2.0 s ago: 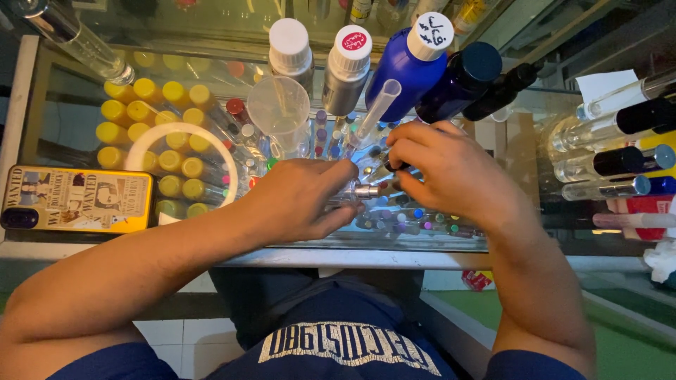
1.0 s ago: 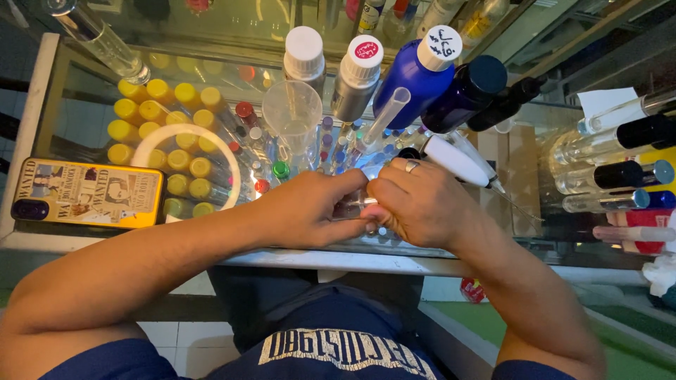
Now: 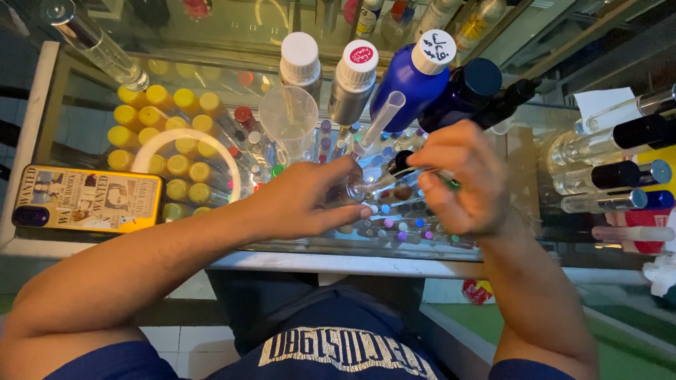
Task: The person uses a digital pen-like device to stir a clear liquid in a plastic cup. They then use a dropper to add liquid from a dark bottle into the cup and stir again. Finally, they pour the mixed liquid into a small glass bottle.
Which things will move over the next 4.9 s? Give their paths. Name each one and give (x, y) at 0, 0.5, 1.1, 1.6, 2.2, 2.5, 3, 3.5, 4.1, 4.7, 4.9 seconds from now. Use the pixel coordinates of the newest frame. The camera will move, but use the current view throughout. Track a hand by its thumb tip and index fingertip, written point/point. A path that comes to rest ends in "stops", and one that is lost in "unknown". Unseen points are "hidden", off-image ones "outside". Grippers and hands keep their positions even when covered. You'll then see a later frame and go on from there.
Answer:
small clear glass bottle: (348, 191) (349, 203) (352, 198) (353, 195) (354, 196) (354, 196) (352, 197) (349, 201) (347, 205) (317, 219) (319, 231)
silver spray pump with tube: (425, 172) (373, 190) (381, 184) stops
small translucent funnel: (500, 127) (500, 127) (500, 127) (500, 127) (500, 127) (537, 112) (653, 67) (408, 178) (360, 193) (337, 219) (338, 235)
left hand: (364, 210)/(361, 186) (362, 228)/(363, 202) (366, 228)/(360, 207) (367, 225)/(364, 200) (368, 228)/(362, 204) (367, 227)/(364, 200) (363, 226)/(360, 200) (360, 231)/(360, 204) (362, 235)/(365, 207) (331, 244)/(344, 239) (315, 252)/(322, 248)
right hand: (423, 174)/(410, 160) (376, 177)/(382, 182) (583, 139)/(553, 142) (626, 94)/(610, 53) (525, 116)/(535, 93) (519, 115)/(516, 111) (658, 88)/(674, 52) (439, 177)/(416, 168) (370, 203)/(372, 199) (383, 205)/(383, 172) (393, 193)/(414, 161)

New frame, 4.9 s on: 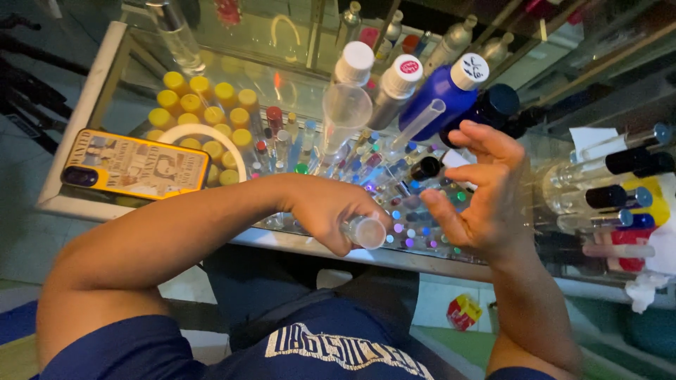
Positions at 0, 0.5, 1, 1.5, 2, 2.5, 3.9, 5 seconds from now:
small clear glass bottle: (352, 227) (356, 228) (355, 232) (375, 204) (368, 204) (370, 201) (370, 206) (377, 229)
small translucent funnel: (369, 232) (376, 233) (374, 242) (392, 199) (374, 194) (377, 193) (382, 200) (392, 266)
clear plastic measuring cup: (344, 116) (344, 116) (372, 128) (521, 137) (501, 168) (503, 159) (495, 164) (507, 195)
left hand: (345, 246)/(355, 242) (347, 249)/(354, 246) (349, 252)/(364, 253) (389, 232)/(406, 208) (386, 223)/(395, 190) (387, 226)/(392, 192) (391, 234)/(395, 197) (376, 234)/(403, 231)
right hand: (426, 196)/(450, 170) (387, 146)/(397, 104) (357, 146)/(404, 146) (494, 154)/(574, 95) (452, 176)/(512, 134) (458, 164)/(514, 111) (446, 175)/(508, 122) (456, 196)/(486, 165)

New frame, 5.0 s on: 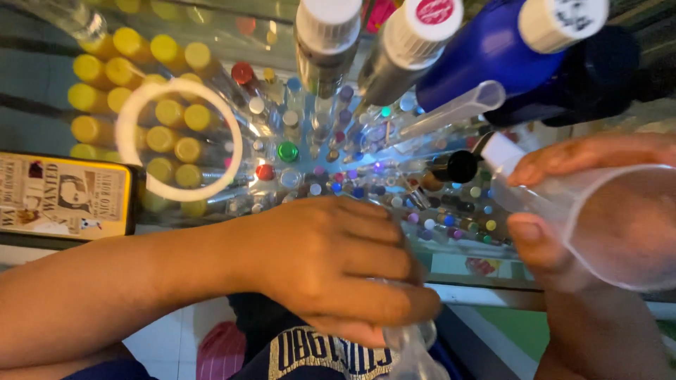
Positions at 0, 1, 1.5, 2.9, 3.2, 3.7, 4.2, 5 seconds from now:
small clear glass bottle: (393, 317) (394, 222) (384, 194) (389, 196) (389, 200) (383, 197) stops
small translucent funnel: (416, 361) (430, 228) (415, 186) (425, 191) (426, 195) (420, 192) (425, 197) (425, 197)
clear plastic measuring cup: (607, 220) (598, 188) (546, 160) (497, 177) (493, 179) (492, 186) (485, 187) (483, 180)
left hand: (391, 347)/(435, 307) (415, 247)/(433, 197) (411, 215)/(428, 168) (422, 212)/(430, 190) (423, 216)/(432, 192) (418, 223)/(429, 187) (418, 216)/(429, 191) (412, 223)/(422, 194)
right hand: (513, 201)/(572, 161) (510, 187)/(597, 139) (481, 174)/(558, 110) (451, 175)/(526, 125) (451, 167)/(515, 131) (445, 167)/(525, 151) (454, 156)/(510, 154) (447, 177)/(510, 151)

